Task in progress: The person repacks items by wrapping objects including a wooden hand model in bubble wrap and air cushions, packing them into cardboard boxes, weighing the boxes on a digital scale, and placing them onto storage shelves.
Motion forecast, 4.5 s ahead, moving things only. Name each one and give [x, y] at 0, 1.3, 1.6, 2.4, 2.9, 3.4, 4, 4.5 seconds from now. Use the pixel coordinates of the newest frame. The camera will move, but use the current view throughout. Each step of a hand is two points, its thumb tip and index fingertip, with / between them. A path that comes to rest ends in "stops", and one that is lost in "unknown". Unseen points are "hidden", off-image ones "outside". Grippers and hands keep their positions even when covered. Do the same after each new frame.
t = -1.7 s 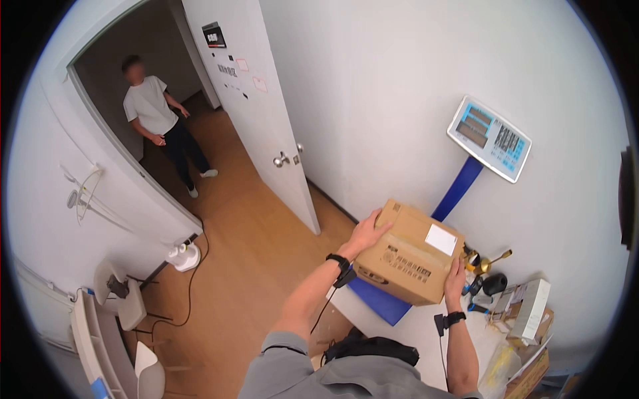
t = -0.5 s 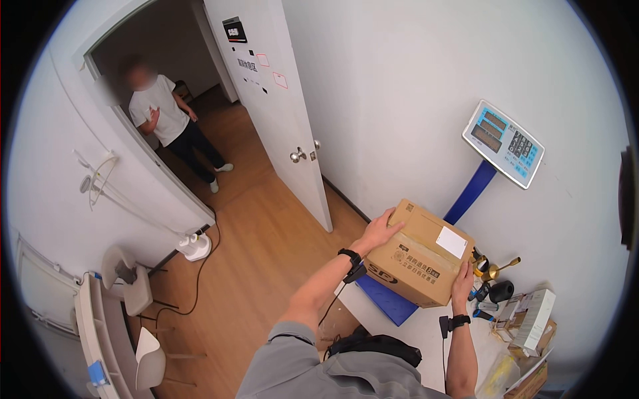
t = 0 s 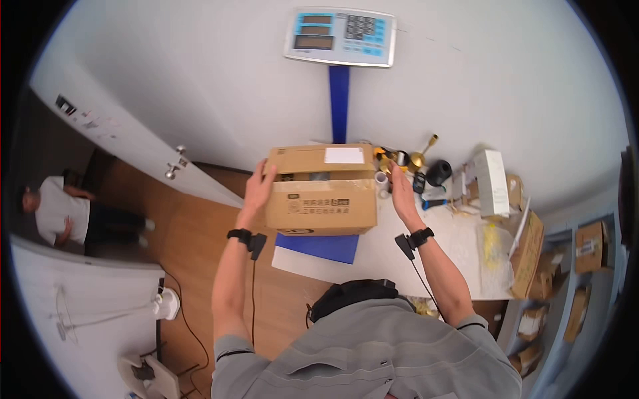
brown SF cardboard box: [321, 190] [320, 185] [320, 185] [320, 185] [320, 185] [320, 185] [327, 189] [412, 228]
left hand: [275, 167]/[266, 160] [312, 287]/[311, 289] [326, 314]/[320, 305] [321, 322]/[319, 318] [261, 266]/[257, 259] [241, 215]/[255, 213] [276, 191]/[291, 190] [373, 219]/[369, 220]
right hand: [396, 169]/[392, 165] [444, 315]/[441, 313] [443, 308]/[440, 306] [423, 304]/[418, 301] [405, 312]/[405, 306] [413, 259]/[413, 251] [383, 207]/[367, 208] [463, 269]/[443, 258]

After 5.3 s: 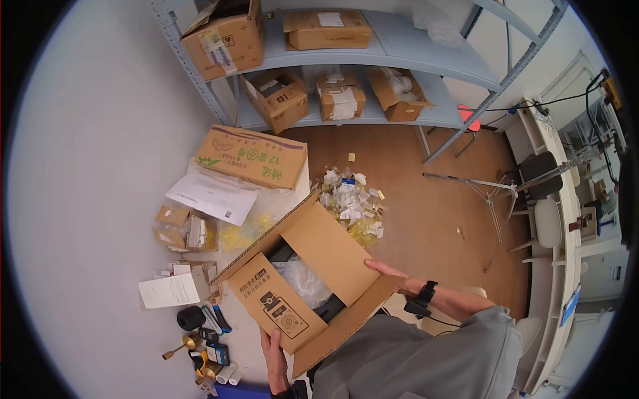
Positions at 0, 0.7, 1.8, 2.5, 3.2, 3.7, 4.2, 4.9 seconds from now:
brown SF cardboard box: [305, 279] [389, 149] [428, 35] [416, 22] stops
left hand: [276, 330]/[269, 316] [332, 172]/[320, 157] [400, 41]/[381, 30] [267, 246]/[260, 232] [281, 393]/[279, 388] [401, 381]/[406, 370] [407, 383]/[412, 372] outside/[388, 395]
right hand: [366, 262]/[356, 257] [448, 184]/[430, 178] [462, 54]/[473, 56] [403, 29]/[429, 29] [341, 245]/[341, 240] [372, 303]/[370, 298] [357, 329]/[358, 324] [368, 327]/[360, 314]

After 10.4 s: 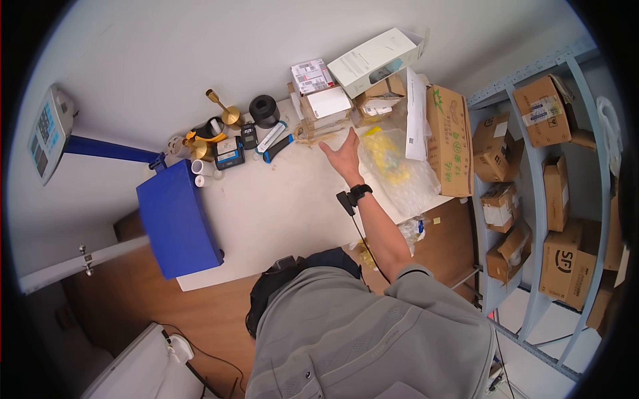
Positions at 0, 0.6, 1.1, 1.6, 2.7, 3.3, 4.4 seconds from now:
long tan strip of wrap: [306, 137] [306, 137] [308, 141] [307, 140] [369, 174] [424, 244] [423, 323]
right hand: [321, 145]/[354, 128] [301, 152]/[310, 141] [305, 158]/[309, 159] [305, 160]/[306, 159] [381, 244]/[385, 247] [496, 350]/[486, 359] [514, 397]/[510, 390]

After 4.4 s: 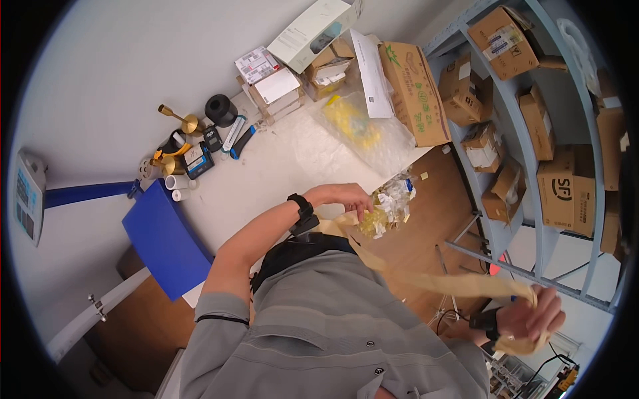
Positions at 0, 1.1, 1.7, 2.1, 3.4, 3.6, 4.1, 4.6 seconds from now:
long tan strip of wrap: [424, 281] [282, 258] [232, 236] [247, 213] [230, 235] [226, 233] [215, 252] [181, 274]
left hand: [368, 204]/[368, 215] [206, 284]/[216, 275] [238, 251]/[230, 230] [203, 251]/[217, 243] [191, 261]/[196, 250] [181, 264]/[188, 251] [165, 279]/[171, 259] [165, 298]/[169, 287]
right hand: [543, 345]/[537, 337] [362, 226]/[355, 223] [235, 233]/[225, 232] [301, 169]/[299, 161] [263, 219]/[269, 227] [272, 213]/[276, 221] [266, 224]/[264, 216] [193, 249]/[195, 253]

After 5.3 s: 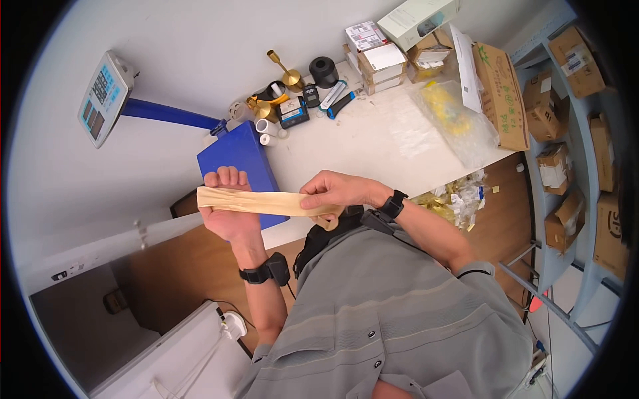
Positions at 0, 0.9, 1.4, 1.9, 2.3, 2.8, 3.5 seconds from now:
long tan strip of wrap: [265, 202] [346, 192] [362, 184] [375, 176] [333, 144] [345, 116] [345, 116]
left hand: [203, 189]/[213, 186] [272, 199]/[280, 192] unknown
right hand: [302, 206]/[311, 220] [414, 191]/[415, 195] unknown

